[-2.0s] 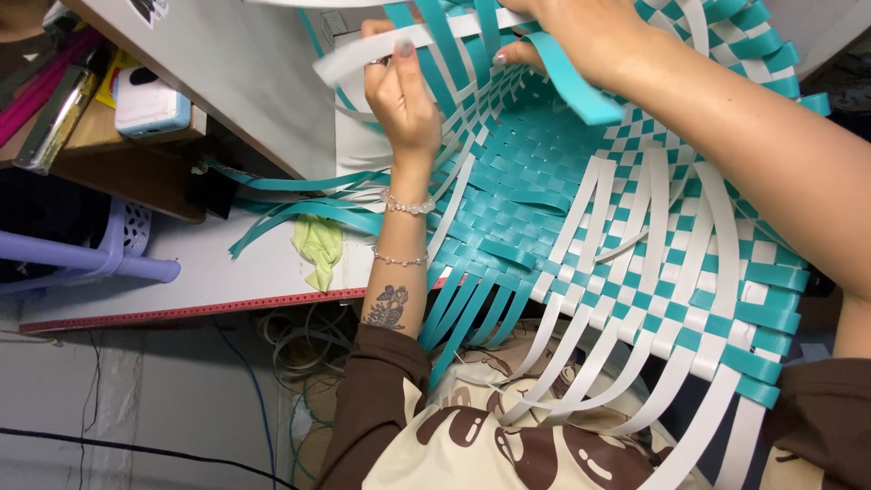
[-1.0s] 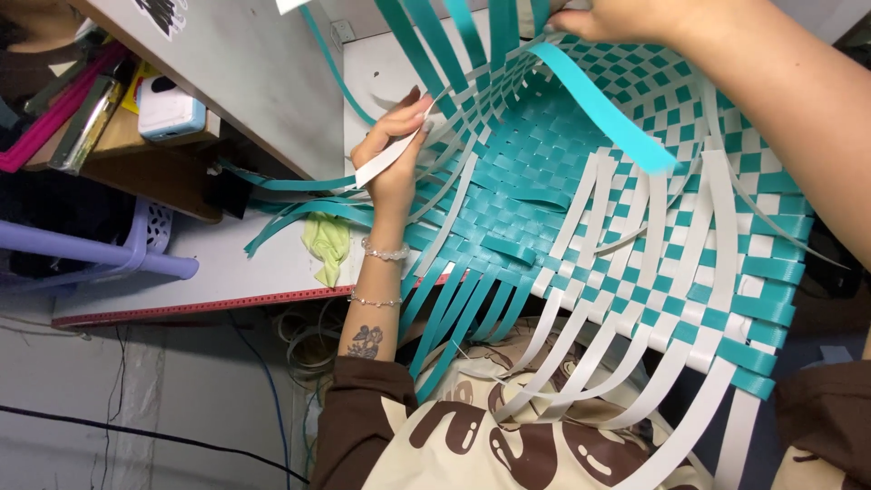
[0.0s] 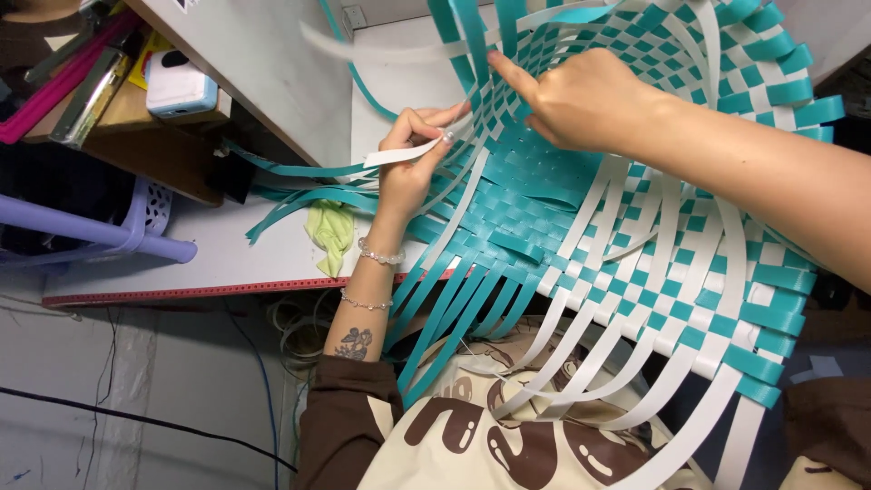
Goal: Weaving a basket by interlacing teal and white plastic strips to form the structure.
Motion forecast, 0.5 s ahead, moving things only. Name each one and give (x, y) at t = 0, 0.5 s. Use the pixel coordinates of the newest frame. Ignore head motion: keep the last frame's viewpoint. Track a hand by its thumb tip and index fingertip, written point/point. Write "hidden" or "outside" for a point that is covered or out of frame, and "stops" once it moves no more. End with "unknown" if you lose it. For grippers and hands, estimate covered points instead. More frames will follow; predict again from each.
left hand: (451, 134)/(438, 142) (331, 133)/(420, 87)

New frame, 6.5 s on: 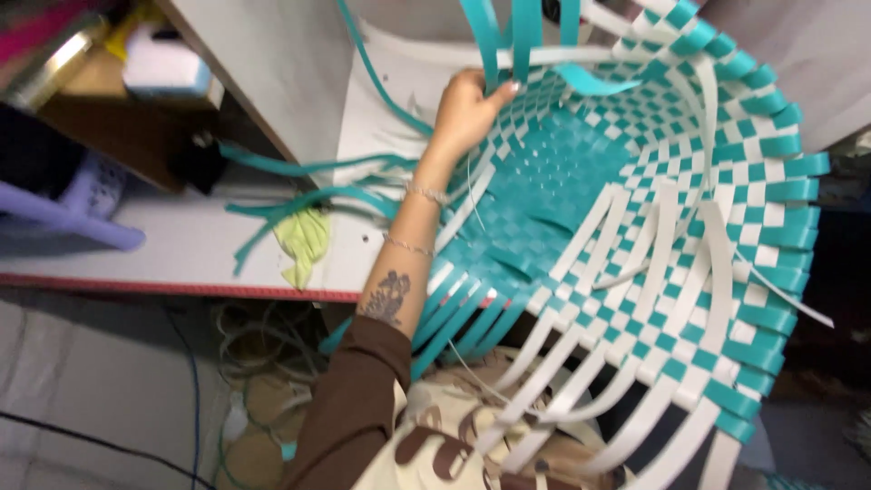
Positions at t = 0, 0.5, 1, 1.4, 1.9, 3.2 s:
left hand: (514, 78)/(502, 89) (517, 77)/(482, 94) (517, 73)/(480, 89) (513, 77)/(467, 94) (515, 75)/(512, 63) (515, 72)/(516, 64)

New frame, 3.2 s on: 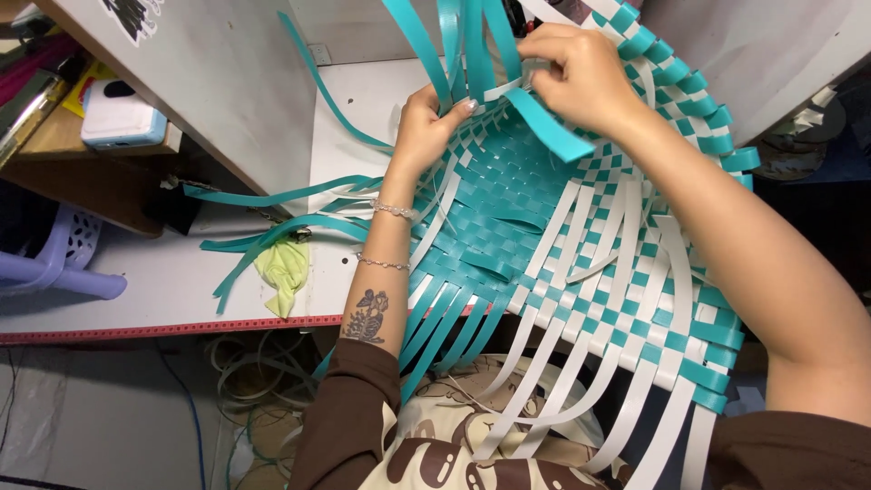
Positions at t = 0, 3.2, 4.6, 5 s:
teal and white woven basket: (572, 204) (600, 226) (595, 213) (596, 215)
left hand: (474, 100)/(475, 92) (510, 105)/(492, 74) (502, 103)/(501, 94) (505, 106)/(501, 102)
right hand: (532, 68)/(507, 56) (549, 127)/(560, 123) (528, 92)/(529, 91) (526, 95)/(536, 99)

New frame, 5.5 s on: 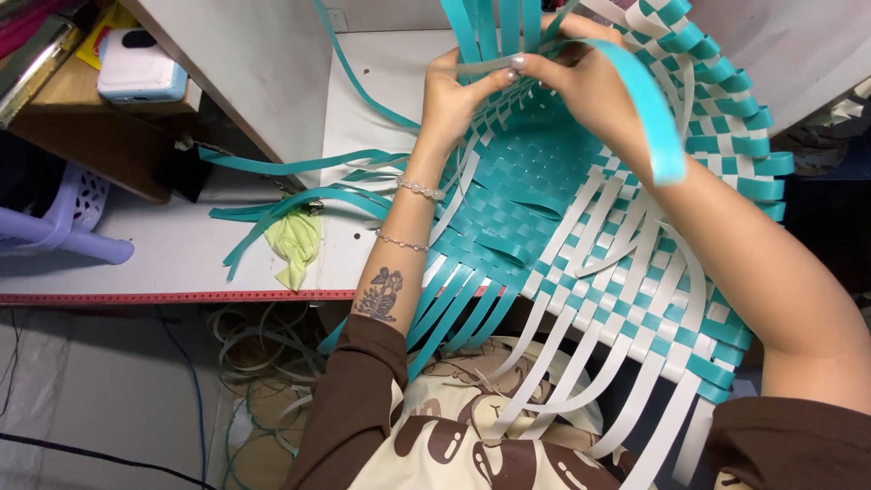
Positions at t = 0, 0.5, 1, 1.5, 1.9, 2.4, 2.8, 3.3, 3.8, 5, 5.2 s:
left hand: (514, 75)/(506, 52) (506, 68)/(500, 52) (506, 91)/(506, 80) (490, 60)/(451, 13) (488, 55)/(476, 41) (480, 48)/(472, 52) (461, 43)/(456, 54) (461, 60)/(464, 50) (453, 63)/(440, 50) (469, 89)/(466, 91) (459, 58)/(440, 70)
right hand: (520, 58)/(521, 35) (519, 41)/(554, 67) (531, 34)/(535, 48) (519, 57)/(545, 71) (524, 59)/(543, 34) (425, 195)/(417, 191) (469, 26)/(476, 16) (478, 49)/(482, 41) (477, 56)/(481, 64) (480, 32)/(489, 49) (478, 37)/(480, 51)

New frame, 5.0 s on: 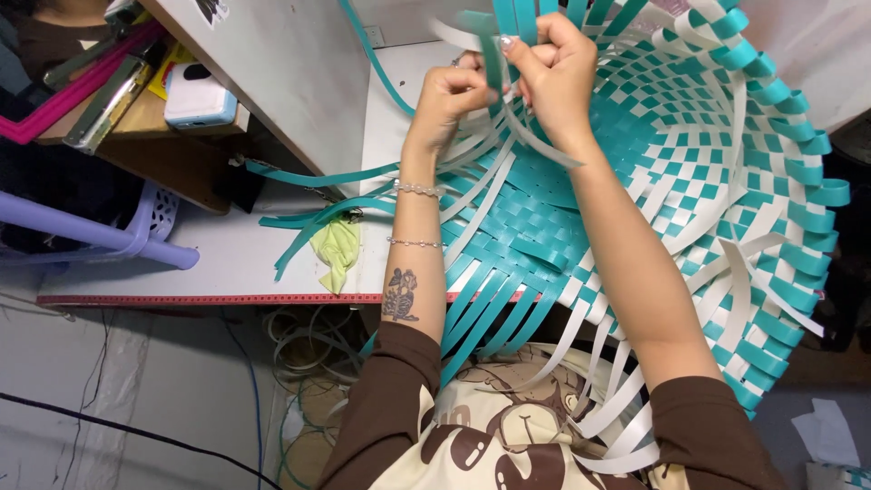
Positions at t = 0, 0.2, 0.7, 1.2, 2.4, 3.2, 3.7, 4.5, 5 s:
left hand: (501, 92)/(498, 94) (491, 62)/(473, 75) (500, 58)/(479, 76) (501, 59)/(479, 79) (413, 187)/(309, 157) (543, 64)/(519, 58) (531, 51)/(497, 76) (529, 58)/(500, 76) (514, 61)/(507, 70)
right hand: (510, 35)/(520, 51) (508, 40)/(511, 53) (509, 38)/(504, 14) (473, 92)/(476, 89) (529, 56)/(505, 68) (695, 5)/(677, 8) (619, 6)/(602, 3) (613, 39)/(608, 28) (593, 81)/(605, 81)

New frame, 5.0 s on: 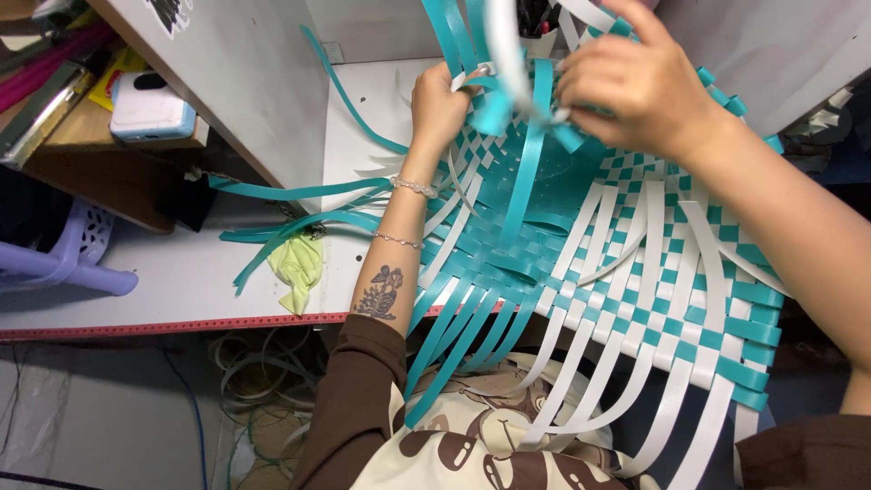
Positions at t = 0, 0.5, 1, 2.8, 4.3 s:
left hand: (477, 80)/(471, 89) (499, 70)/(472, 95) (498, 83)/(498, 72) (509, 70)/(521, 62) (513, 94)/(513, 79)
right hand: (557, 101)/(568, 101) (552, 86)/(558, 98) (538, 22)/(550, 12) (543, 38)/(538, 25) (522, 24)/(563, 47)

